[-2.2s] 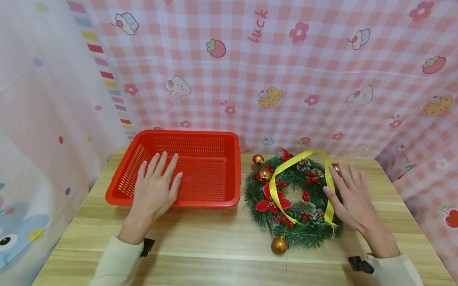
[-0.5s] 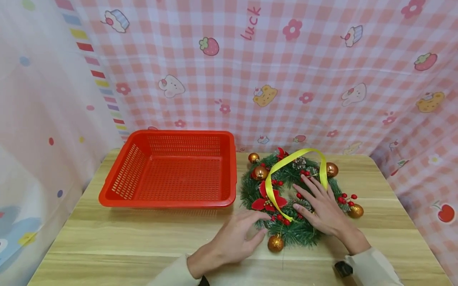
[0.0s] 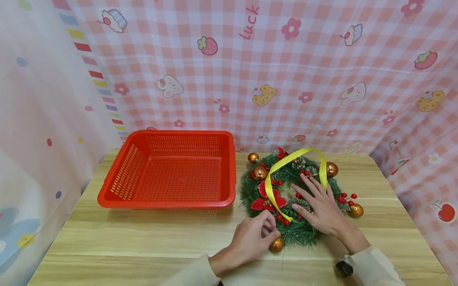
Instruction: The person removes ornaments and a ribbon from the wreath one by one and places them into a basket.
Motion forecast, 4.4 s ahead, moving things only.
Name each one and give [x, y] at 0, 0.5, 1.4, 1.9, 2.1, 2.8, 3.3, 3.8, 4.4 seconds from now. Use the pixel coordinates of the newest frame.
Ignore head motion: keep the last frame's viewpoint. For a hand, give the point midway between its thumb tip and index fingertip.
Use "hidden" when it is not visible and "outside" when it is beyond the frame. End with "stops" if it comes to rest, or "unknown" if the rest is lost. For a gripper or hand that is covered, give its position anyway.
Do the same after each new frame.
glittery gold ball ornament: [276, 245] [279, 246] [281, 244] [278, 244] [278, 243] [275, 241] [279, 239] [289, 238] [292, 245]
left hand: [274, 227] [278, 229] [279, 226] [278, 221] [278, 222] [276, 220] [279, 217] [284, 210] [291, 216]

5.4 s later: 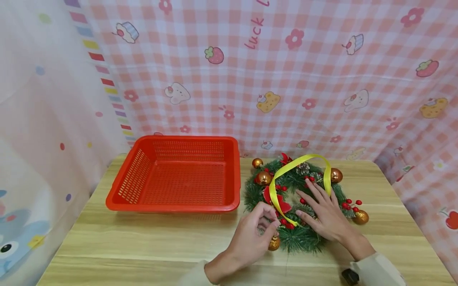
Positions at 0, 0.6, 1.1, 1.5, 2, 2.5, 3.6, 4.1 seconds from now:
glittery gold ball ornament: [273, 242] [239, 207] [220, 193] [204, 189] [192, 185] [189, 183] [180, 183] [180, 183]
left hand: [275, 217] [239, 182] [218, 170] [201, 167] [190, 163] [186, 162] [230, 173] [240, 179]

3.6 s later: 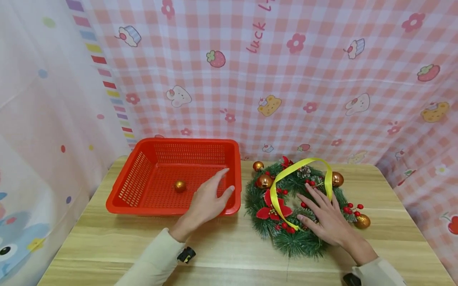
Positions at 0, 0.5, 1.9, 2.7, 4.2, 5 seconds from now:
satin gold ball ornament: [258, 166] [258, 166] [258, 166] [256, 177] [253, 183] [252, 194]
shiny copper ball ornament: [265, 182] [265, 182] [265, 182] [271, 193] [273, 198] [277, 206]
left hand: [231, 176] [241, 183] stops
right hand: [293, 202] [294, 203] [271, 201] [287, 213] [315, 187] [314, 184]

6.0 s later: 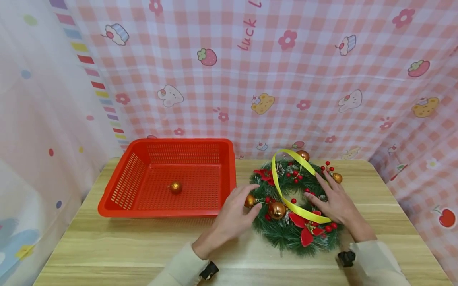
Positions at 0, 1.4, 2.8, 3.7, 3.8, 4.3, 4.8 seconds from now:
satin gold ball ornament: [250, 201] [253, 201] [256, 197] [255, 193] [255, 193] [251, 189] [239, 184]
left hand: [259, 192] [256, 194] [260, 192] [260, 187] [260, 187] [257, 184] [245, 179]

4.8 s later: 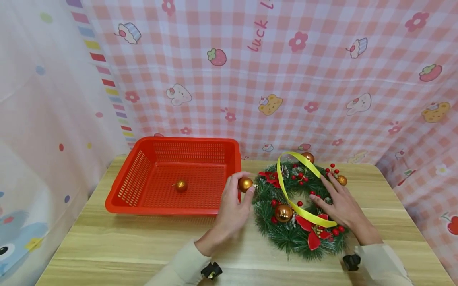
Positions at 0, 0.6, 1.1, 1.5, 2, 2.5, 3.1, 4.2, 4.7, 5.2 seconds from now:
satin gold ball ornament: [245, 184] [224, 179] [202, 177] [192, 176] [184, 176] [183, 176] [185, 178] [187, 205] stops
left hand: [251, 179] [231, 173] [208, 171] [198, 170] [190, 169] [189, 169] [189, 170] [248, 182] [279, 194] [286, 203]

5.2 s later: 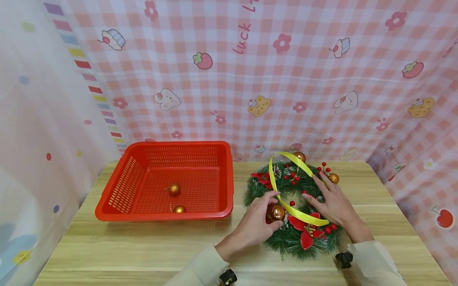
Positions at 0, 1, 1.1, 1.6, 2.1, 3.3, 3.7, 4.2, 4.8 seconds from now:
shiny copper ball ornament: [276, 212] [277, 202] [276, 202] [279, 200] [283, 199] [289, 193] [286, 192] [290, 194] [293, 193]
left hand: [278, 204] [278, 198] [278, 197] [281, 195] [286, 194] [289, 189] [288, 186] [294, 188] [295, 187]

